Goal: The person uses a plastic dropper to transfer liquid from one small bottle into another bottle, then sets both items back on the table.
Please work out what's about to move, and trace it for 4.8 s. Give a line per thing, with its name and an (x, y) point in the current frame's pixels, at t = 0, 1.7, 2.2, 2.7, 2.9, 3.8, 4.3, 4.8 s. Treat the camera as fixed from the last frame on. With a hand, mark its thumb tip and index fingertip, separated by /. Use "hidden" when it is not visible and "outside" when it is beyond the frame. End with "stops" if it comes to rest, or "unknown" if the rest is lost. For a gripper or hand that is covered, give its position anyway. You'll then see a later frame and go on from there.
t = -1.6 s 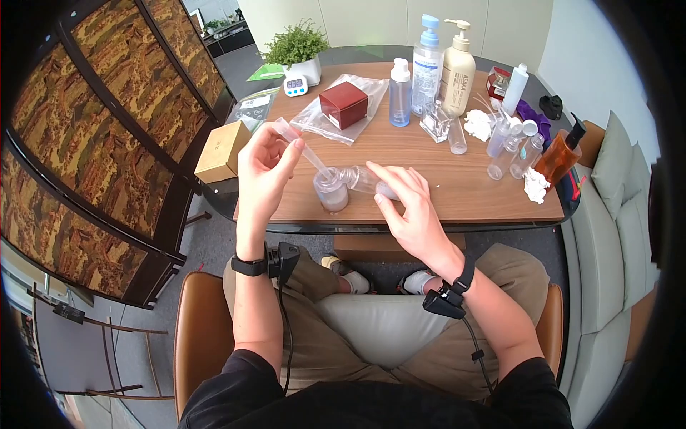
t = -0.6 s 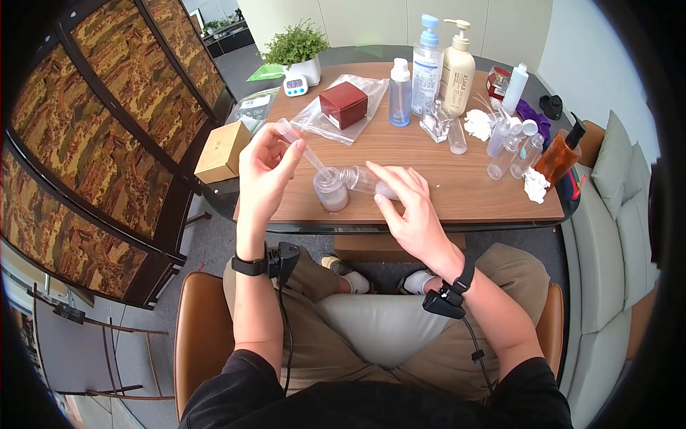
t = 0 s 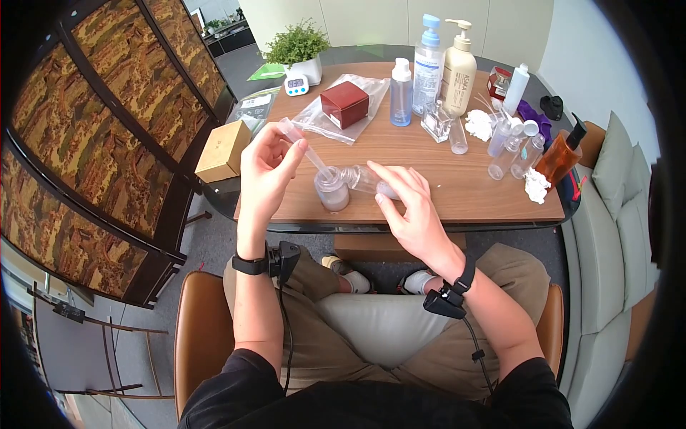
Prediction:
clear plastic dropper: (307, 148) (303, 150) (286, 144) (297, 142) (297, 143) (274, 141) (309, 154) (315, 159)
left hand: (305, 141)/(301, 136) (303, 145)/(298, 141) (270, 133)/(271, 127) (278, 131)/(283, 127) (281, 132)/(286, 127) (250, 130)/(254, 123) (308, 146)/(305, 140) (315, 156)/(309, 152)

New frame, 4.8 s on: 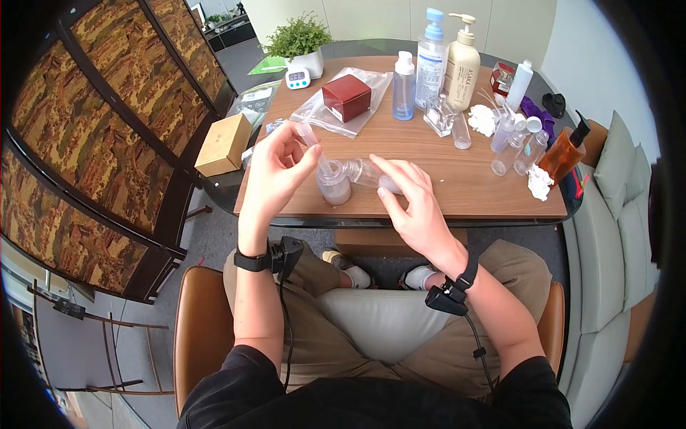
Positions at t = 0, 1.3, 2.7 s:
clear plastic dropper: (316, 152) (313, 150) (297, 135)
left hand: (317, 149)/(311, 145) (314, 145)/(308, 143) (280, 125)/(284, 115)

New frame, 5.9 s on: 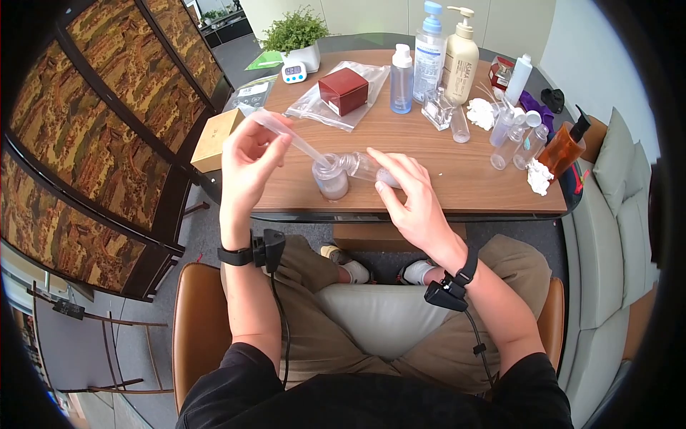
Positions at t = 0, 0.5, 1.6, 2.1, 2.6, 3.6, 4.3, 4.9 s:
clear plastic dropper: (294, 138) (295, 131) (293, 130) (283, 130) (287, 134) (308, 142) stops
left hand: (288, 137)/(288, 125) (286, 127)/(284, 115) (284, 125)/(280, 116) (261, 120)/(266, 113) (281, 129)/(278, 120) (310, 146)/(306, 139) stops

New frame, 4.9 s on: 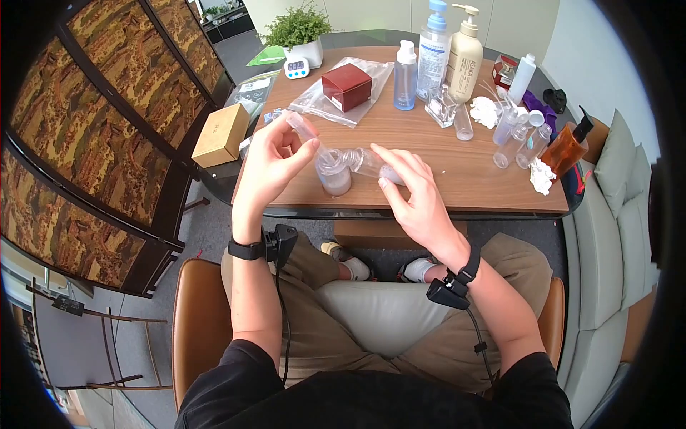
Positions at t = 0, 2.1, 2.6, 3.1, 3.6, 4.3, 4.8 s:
clear plastic dropper: (311, 138) (298, 124) (293, 125) (272, 124) (278, 128) (311, 133) (312, 136)
left hand: (315, 143)/(309, 138) (288, 115)/(289, 110) (275, 116)/(277, 110) (252, 115)/(252, 107) (268, 119)/(267, 115) (314, 137)/(310, 132) (320, 140)/(308, 140)

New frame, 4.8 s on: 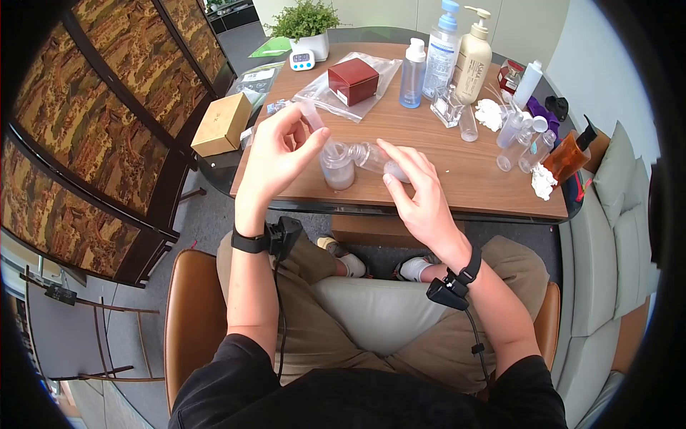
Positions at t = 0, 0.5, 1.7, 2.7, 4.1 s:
left hand: (326, 132)/(313, 132) (324, 136)/(314, 138) (324, 140)/(311, 144) (321, 139)/(313, 137) (299, 115)/(304, 109)

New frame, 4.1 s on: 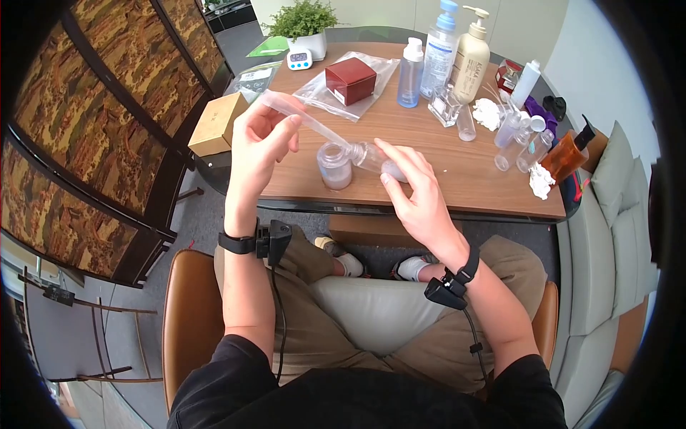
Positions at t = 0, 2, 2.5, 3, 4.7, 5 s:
clear plastic dropper: (307, 120) (286, 121) (288, 121) (290, 121) (314, 130) (313, 130)
left hand: (296, 115)/(302, 109) (272, 113)/(279, 107) (278, 115)/(284, 108) (282, 119)/(287, 110) (316, 138)/(314, 132) (315, 138)/(315, 132)

